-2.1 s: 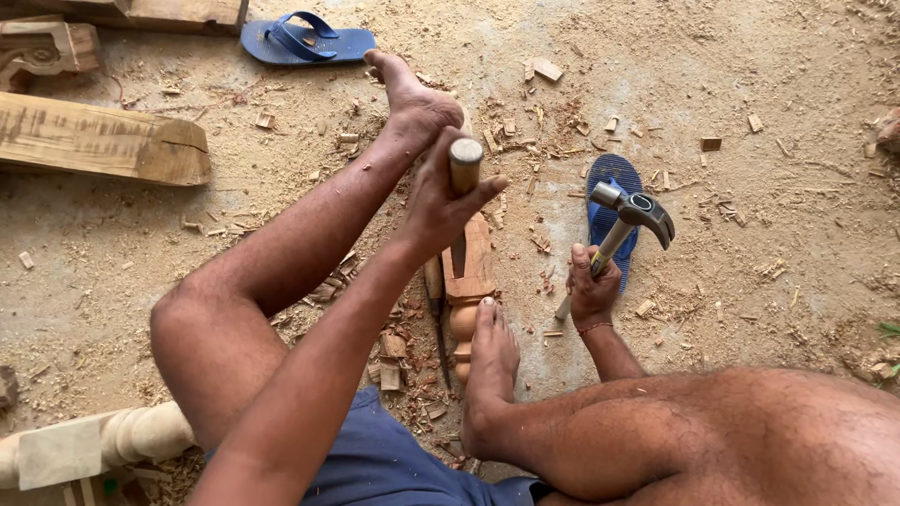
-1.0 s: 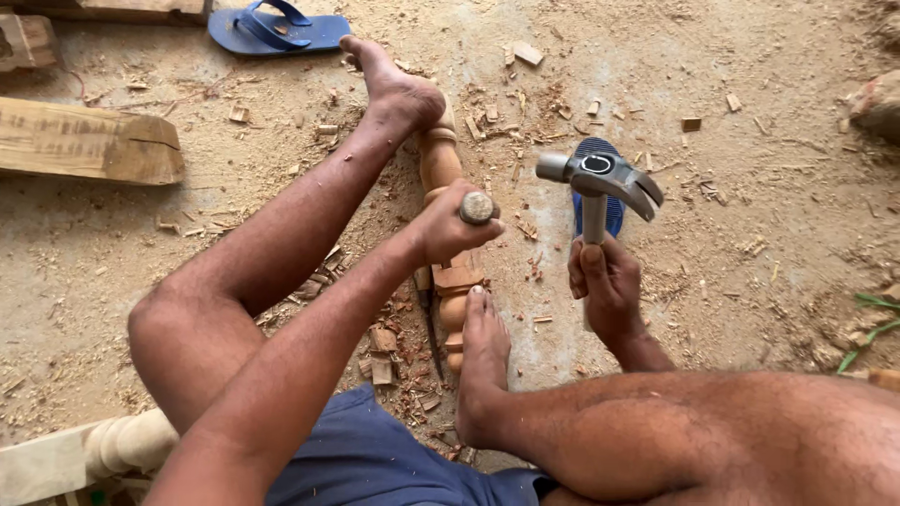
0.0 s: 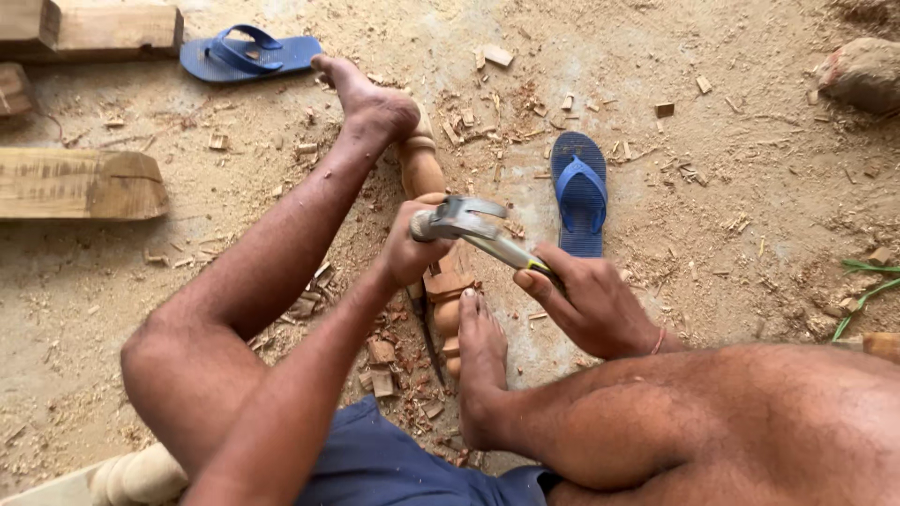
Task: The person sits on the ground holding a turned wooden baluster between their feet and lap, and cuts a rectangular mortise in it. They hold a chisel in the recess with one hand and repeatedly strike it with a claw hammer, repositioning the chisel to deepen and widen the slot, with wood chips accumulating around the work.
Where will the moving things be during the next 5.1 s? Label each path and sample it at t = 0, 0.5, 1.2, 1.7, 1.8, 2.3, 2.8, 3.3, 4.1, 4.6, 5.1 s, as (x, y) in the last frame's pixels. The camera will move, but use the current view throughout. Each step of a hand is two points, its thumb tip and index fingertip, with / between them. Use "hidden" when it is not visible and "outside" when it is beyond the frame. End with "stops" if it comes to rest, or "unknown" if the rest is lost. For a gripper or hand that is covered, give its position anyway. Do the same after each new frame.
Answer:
steel claw hammer: (492, 243) (597, 224) (541, 236) (528, 239) (512, 243) (580, 229) (535, 223) (518, 230) (543, 228) (587, 223) (537, 245)
wooden-handled chisel with round striking cap: (423, 229) (446, 216) (452, 222) (438, 228) (435, 229) (449, 209) (466, 215) (446, 217) (418, 207) (454, 207) (441, 220)
left hand: (452, 225)/(450, 227) (481, 213)/(458, 231) (482, 229)/(482, 230) (463, 236)/(474, 228) (462, 239)/(470, 233) (479, 207)/(464, 226) (493, 229)/(489, 228) (471, 225)/(470, 228) (445, 190)/(446, 215) (490, 207)/(466, 224) (473, 220)/(462, 236)
right hand: (525, 276)/(537, 281) (597, 271)/(574, 277) (555, 270)/(561, 274) (546, 270)/(545, 263) (534, 276)/(543, 271) (586, 275)/(575, 291) (563, 267)/(569, 283) (549, 266)/(555, 274) (556, 269)/(551, 275) (590, 269)/(574, 284) (547, 275)/(542, 277)

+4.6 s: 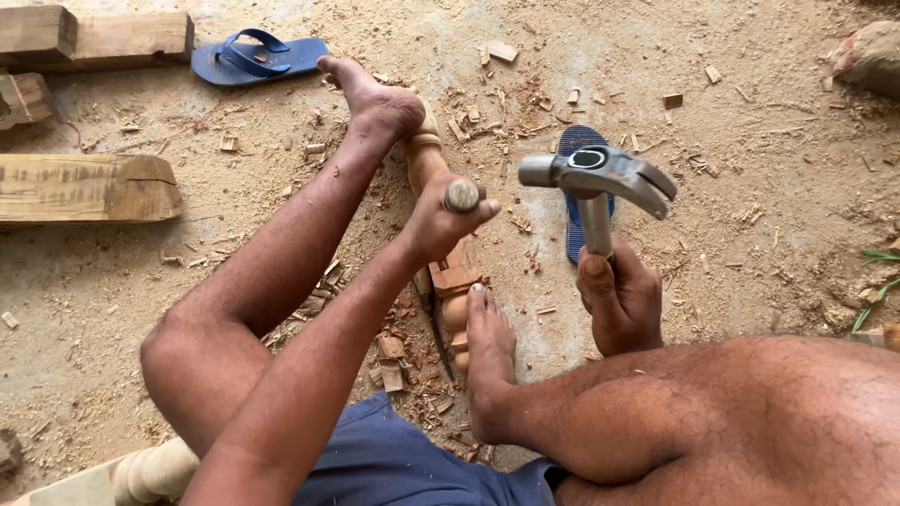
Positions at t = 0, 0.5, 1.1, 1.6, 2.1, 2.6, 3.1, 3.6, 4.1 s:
steel claw hammer: (593, 215) (543, 238) (582, 218) (532, 241) (560, 218) (513, 233) (571, 231) (568, 220) (548, 212)
wooden-handled chisel with round striking cap: (460, 202) (447, 216) (451, 204) (429, 212) (429, 193) (447, 219) (451, 218) (461, 198) (484, 202)
left hand: (496, 202)/(473, 220) (479, 216)/(469, 231) (487, 201)/(465, 221) (464, 213)/(465, 225) (465, 186)/(454, 210) (475, 225)/(468, 233) (482, 225)/(474, 231) (490, 201)/(476, 215) (508, 214)/(499, 219)
right hand: (597, 261)/(581, 277) (553, 268)/(549, 270) (588, 264)/(577, 275) (538, 267)/(536, 242) (572, 264)/(569, 278) (539, 266)/(548, 272) (579, 267)/(571, 274) (578, 262)/(577, 280) (568, 255)/(571, 274)

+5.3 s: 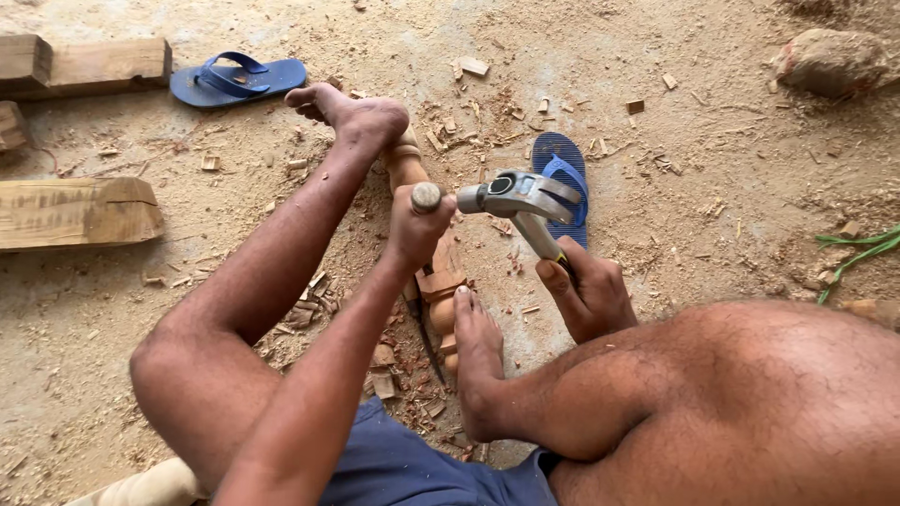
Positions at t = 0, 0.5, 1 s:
steel claw hammer: (530, 228) (511, 223) (497, 231)
wooden-handled chisel with round striking cap: (425, 204) (444, 217) (430, 227)
left hand: (453, 196)/(448, 217) (469, 222)/(467, 228) (453, 233)/(455, 233)
right hand: (544, 261)/(551, 268) (536, 257)/(538, 264) (518, 264)/(530, 263)

